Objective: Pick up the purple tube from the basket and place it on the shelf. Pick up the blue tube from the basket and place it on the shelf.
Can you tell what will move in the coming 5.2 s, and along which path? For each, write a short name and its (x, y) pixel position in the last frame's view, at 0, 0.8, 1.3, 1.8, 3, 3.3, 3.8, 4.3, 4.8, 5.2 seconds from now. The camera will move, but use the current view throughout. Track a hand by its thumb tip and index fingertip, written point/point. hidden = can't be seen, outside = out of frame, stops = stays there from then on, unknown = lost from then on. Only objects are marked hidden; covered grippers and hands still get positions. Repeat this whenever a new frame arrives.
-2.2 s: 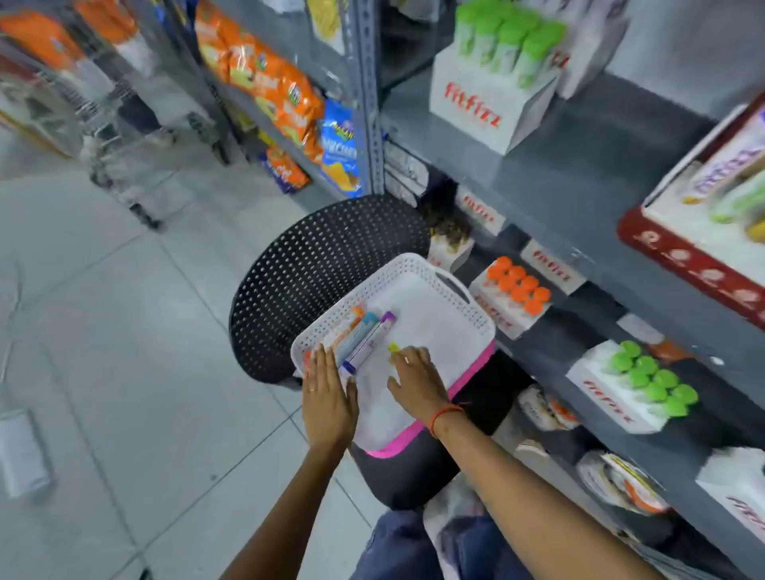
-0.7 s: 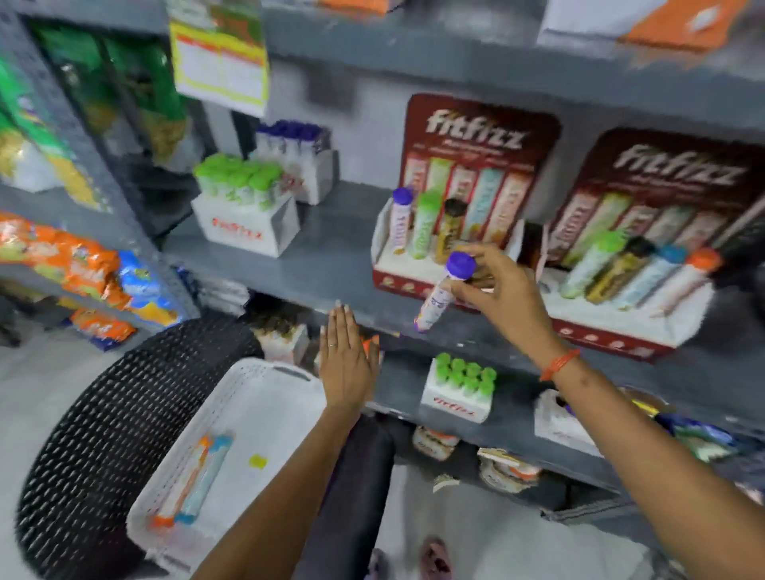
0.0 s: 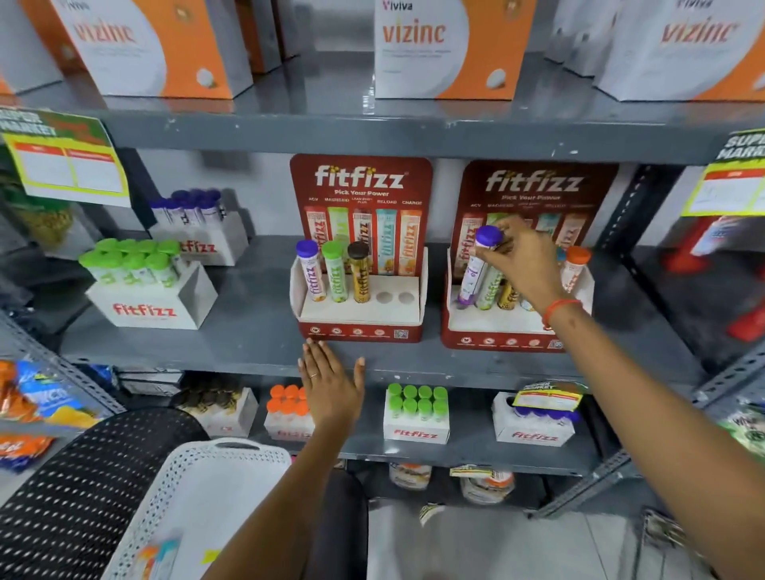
blue-capped tube: (164, 562) (164, 562) (164, 562) (164, 562) outside (184, 541) (340, 333) (391, 265) (384, 272) (384, 273)
left hand: (360, 358)/(317, 344) (360, 359)/(316, 341) (361, 360)/(318, 340) (350, 363)/(309, 344) outside outside (298, 382)/(259, 363) (328, 361)/(283, 345) stops
right hand: (475, 251)/(492, 232) (472, 258)/(471, 240) (470, 265)/(467, 234) (423, 264)/(442, 228) outside (185, 547)/(173, 523) (339, 325)/(342, 296) (392, 253)/(399, 228) (373, 265)/(384, 241) (375, 260)/(383, 233)

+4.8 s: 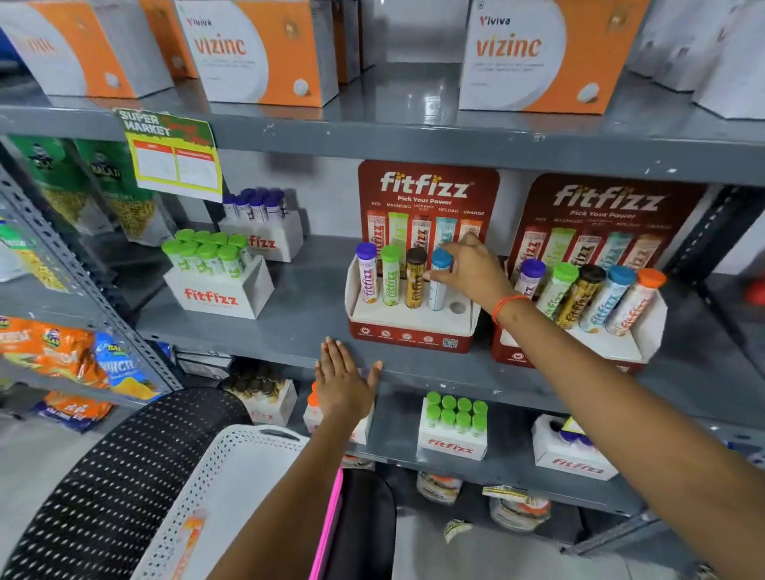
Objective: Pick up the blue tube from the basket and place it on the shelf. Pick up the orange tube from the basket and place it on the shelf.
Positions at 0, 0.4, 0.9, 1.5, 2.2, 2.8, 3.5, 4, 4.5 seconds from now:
orange-capped tube: (185, 550) (185, 550) (185, 550) (185, 550) (171, 573) (239, 523) (443, 290) (469, 277) (465, 277)
left hand: (378, 362)/(337, 339) (378, 362)/(337, 339) (378, 362)/(337, 339) (314, 420)/(283, 397) outside outside (370, 336)/(334, 313) (384, 352)/(343, 329) (385, 352)/(345, 328)
right hand: (430, 273)/(442, 249) (433, 268)/(441, 242) (435, 266)/(437, 250) (336, 357)/(338, 327) outside (231, 535)/(218, 521) (439, 272)/(455, 265) (459, 250)/(491, 259) (450, 250)/(479, 254)

